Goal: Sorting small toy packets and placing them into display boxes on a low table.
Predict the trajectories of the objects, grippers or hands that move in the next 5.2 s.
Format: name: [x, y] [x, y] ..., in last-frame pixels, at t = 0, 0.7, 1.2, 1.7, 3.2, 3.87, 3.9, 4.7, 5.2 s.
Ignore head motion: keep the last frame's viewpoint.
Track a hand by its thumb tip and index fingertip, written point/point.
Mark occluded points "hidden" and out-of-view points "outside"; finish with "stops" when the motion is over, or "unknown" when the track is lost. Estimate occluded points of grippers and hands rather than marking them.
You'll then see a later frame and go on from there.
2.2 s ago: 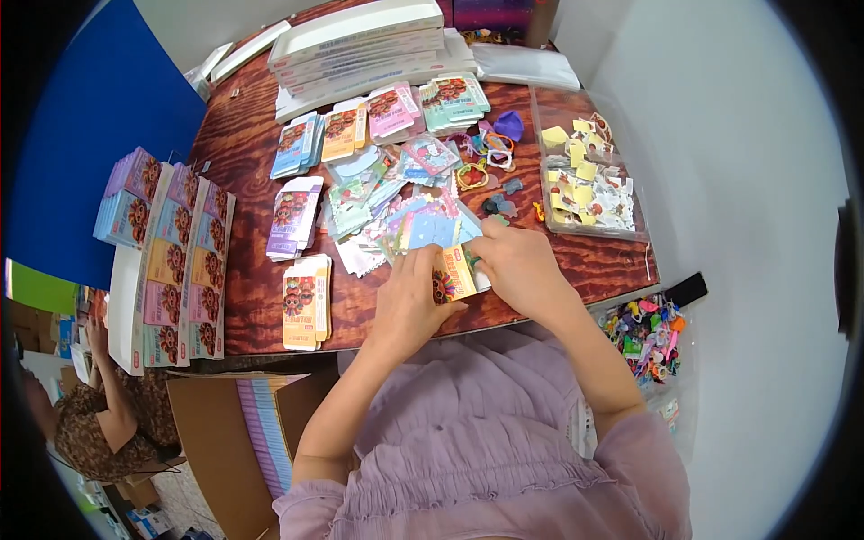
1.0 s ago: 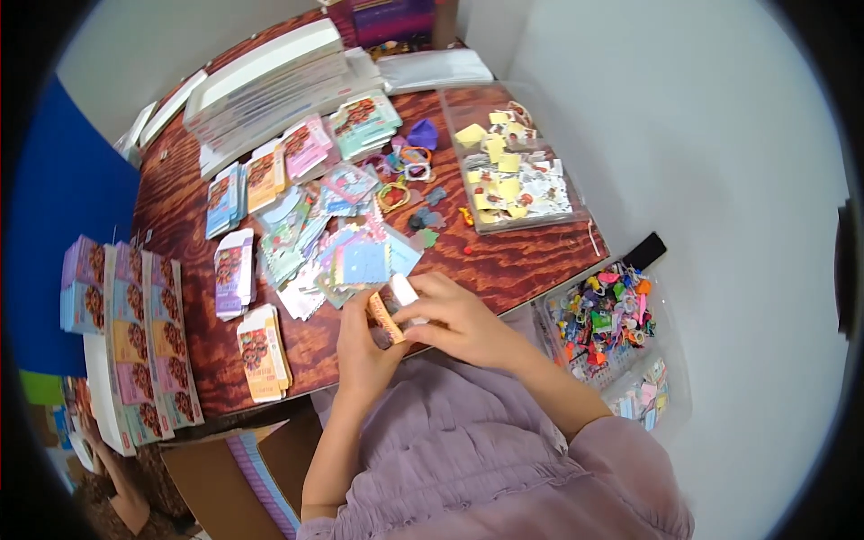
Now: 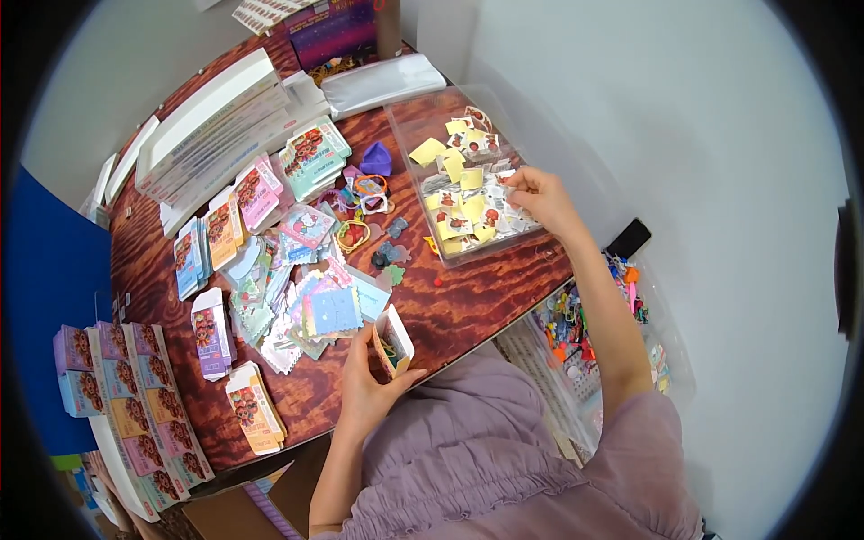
orange toy carton: [391, 342] [393, 344] [391, 348] [393, 347] [354, 376] [348, 388] [348, 391] [369, 424] [381, 423]
small white charm packet: hidden hidden hidden [513, 183] [363, 357] hidden hidden hidden hidden
left hand: [422, 372]/[379, 325] [420, 378]/[378, 327] [419, 376]/[377, 326] [424, 375]/[383, 325] [391, 369]/[341, 345] [395, 376]/[338, 352] [397, 377]/[338, 351] [378, 413]/[349, 378] [387, 416]/[356, 374]
right hand: [510, 197]/[508, 193] [501, 197]/[509, 192] [515, 193]/[517, 190] [508, 195]/[512, 192] [381, 363]/[363, 347] [378, 393]/[366, 371] [379, 391]/[367, 369] [395, 383]/[385, 370] [395, 382]/[391, 378]

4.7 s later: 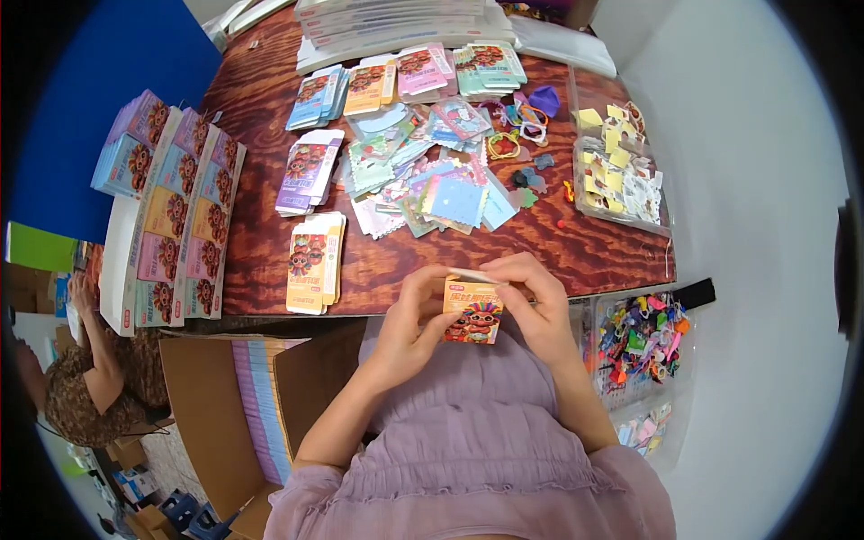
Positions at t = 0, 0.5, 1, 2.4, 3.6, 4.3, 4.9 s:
orange toy carton: [473, 310] [477, 318] [462, 325] [250, 248] [254, 257] stops
orange toy carton: [311, 263] [311, 263] [311, 263] [319, 260] [431, 315] [439, 308] [440, 316]
left hand: [454, 317]/[447, 268] [459, 324]/[454, 268] [452, 320]/[459, 285] [292, 259]/[260, 227] [421, 326]/[432, 295] [417, 324]/[408, 268] [427, 318]/[411, 264]
right hand: [498, 289]/[495, 272] [492, 291]/[488, 286] [488, 311]/[477, 296] [340, 252]/[336, 222] [454, 291]/[448, 282] [470, 277]/[474, 260] [461, 282]/[454, 272]

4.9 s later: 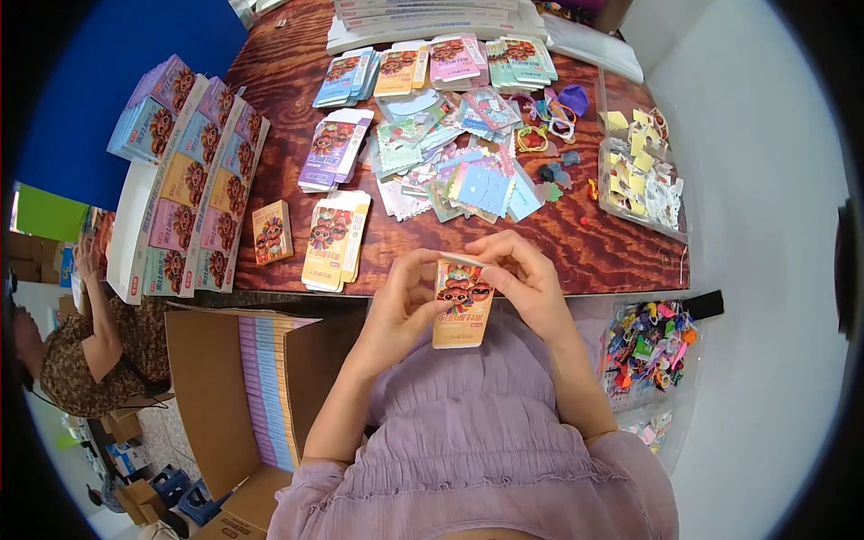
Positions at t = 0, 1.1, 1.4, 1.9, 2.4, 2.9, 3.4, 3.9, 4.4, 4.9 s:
orange toy carton: [462, 302] [457, 291] [403, 252] [420, 251] [436, 267] [427, 268] [424, 256] [420, 251] [419, 252] [416, 264]
blue-backed sticker packet: [482, 188] [482, 188] [482, 188] [506, 193] [481, 226] [472, 247] hidden hidden hidden hidden
red and yellow cord bracelet: [531, 139] [531, 139] [531, 139] [531, 139] [531, 139] [531, 139] [531, 139] [528, 150] [517, 169] [502, 196]
left hand: [447, 304]/[435, 248] [428, 290]/[430, 246] [438, 287]/[394, 228] [431, 282]/[394, 231] [455, 302]/[420, 251] [443, 304]/[417, 247] [440, 291]/[415, 240] [435, 295]/[408, 242] stops
right hand: [485, 270]/[479, 259] [497, 259]/[490, 241] [457, 239]/[457, 229] [508, 214]/[517, 172] [514, 234]/[504, 217] [504, 267]/[485, 245] [479, 281]/[446, 251] [536, 147]/[540, 146] [544, 158]/[537, 149] [551, 142]/[552, 133]

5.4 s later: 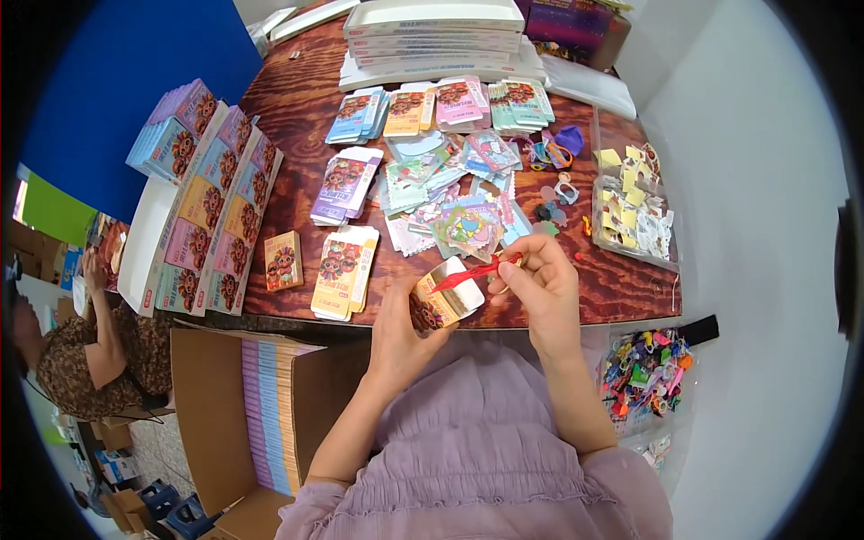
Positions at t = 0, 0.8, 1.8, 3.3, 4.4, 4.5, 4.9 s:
orange toy carton: [444, 297] [443, 299] [441, 291] [479, 283] stops
red and yellow cord bracelet: [479, 271] [470, 295] hidden hidden hidden hidden hidden
small white charm packet: hidden hidden hidden hidden [677, 220] [681, 223] [628, 226]
left hand: [450, 325]/[420, 282] [449, 327]/[420, 287] [442, 323]/[411, 271] [488, 314]/[466, 264] stops
right hand: [503, 265]/[508, 252] [494, 301]/[497, 297] [437, 330]/[443, 310] [637, 244]/[641, 235] [673, 218]/[676, 225] [674, 219]/[678, 226] [622, 229]/[625, 230]

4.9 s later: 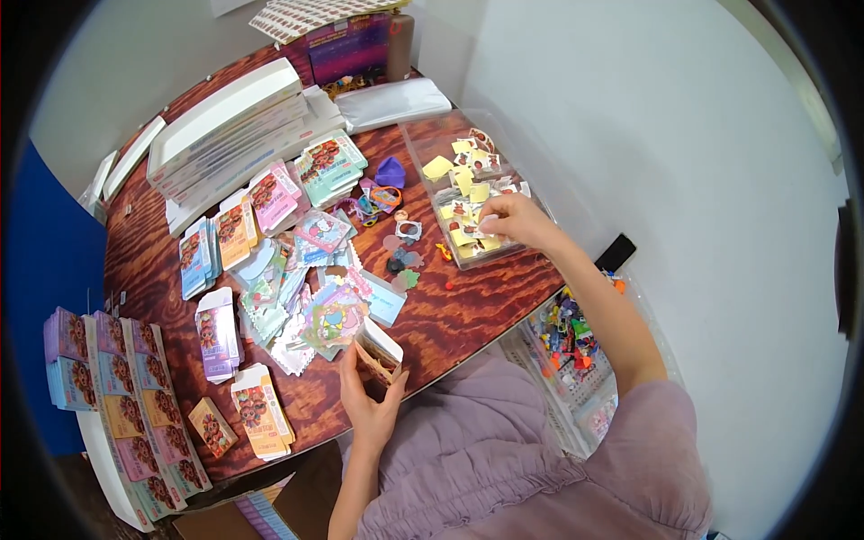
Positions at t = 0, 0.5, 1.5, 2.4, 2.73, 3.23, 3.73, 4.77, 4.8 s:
orange toy carton: [378, 354] [385, 351] [372, 390] [393, 412] [398, 416] [409, 416] [410, 417] [275, 429] [248, 426]
small white charm packet: [486, 223] [499, 217] [376, 389] hidden hidden hidden hidden hidden hidden
left hand: [400, 376]/[355, 344] [405, 374]/[360, 342] [394, 412]/[342, 388] [392, 428]/[353, 400] [393, 431]/[364, 397] [404, 434]/[359, 395] [402, 430]/[357, 387] [276, 434]/[255, 411] [240, 433]/[221, 413]
right hand: [481, 229]/[485, 228] [490, 221]/[495, 217] [383, 396]/[379, 386] [406, 395]/[395, 385] [406, 392]/[391, 371] [400, 388]/[398, 387] [407, 393]/[403, 389] [362, 403]/[348, 392] [345, 409]/[330, 397]

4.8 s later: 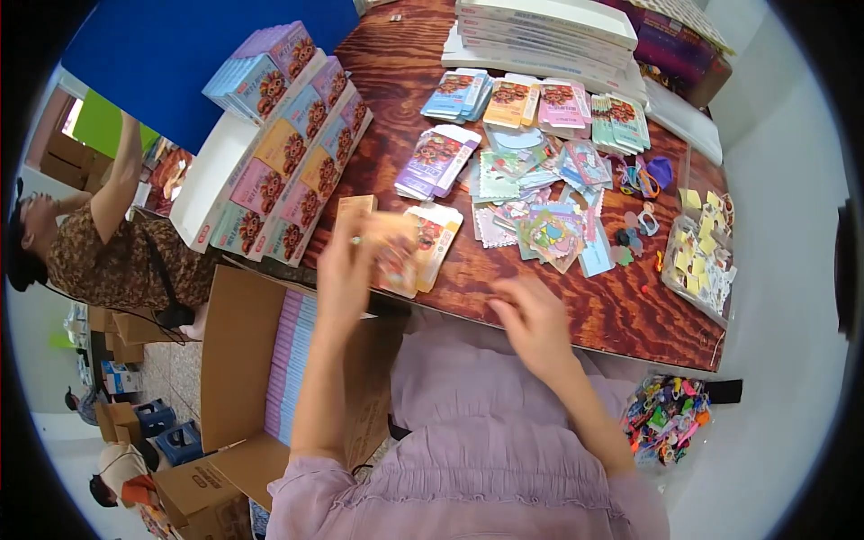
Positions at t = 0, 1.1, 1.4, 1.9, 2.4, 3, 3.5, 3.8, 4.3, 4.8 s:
orange toy carton: [389, 251] [341, 227] stops
orange toy carton: [431, 239] [468, 312] [536, 293] [555, 293] [553, 289] [567, 312] [557, 314] [549, 310] [494, 256] [509, 267]
clear pink-green sticker packet: [549, 231] [549, 231] [549, 231] [549, 231] [549, 231] [549, 231] [549, 231] [549, 231] [543, 233] [563, 266]
left hand: [380, 251]/[376, 221] [482, 339]/[497, 307] [534, 316]/[541, 282] [521, 304]/[527, 271] [516, 310]/[530, 269] [526, 327]/[542, 268] [520, 327]/[533, 268] [508, 301]/[522, 263] [499, 298]/[480, 244] [487, 298]/[487, 240]
right hand: [495, 306]/[493, 286] [492, 297]/[479, 262] [568, 283]/[562, 262] [568, 284]/[577, 264] [570, 297]/[567, 276] [568, 294]/[569, 295] [568, 314]/[566, 301] [566, 295]/[564, 284] [550, 266]/[564, 235] [583, 265]/[580, 258]

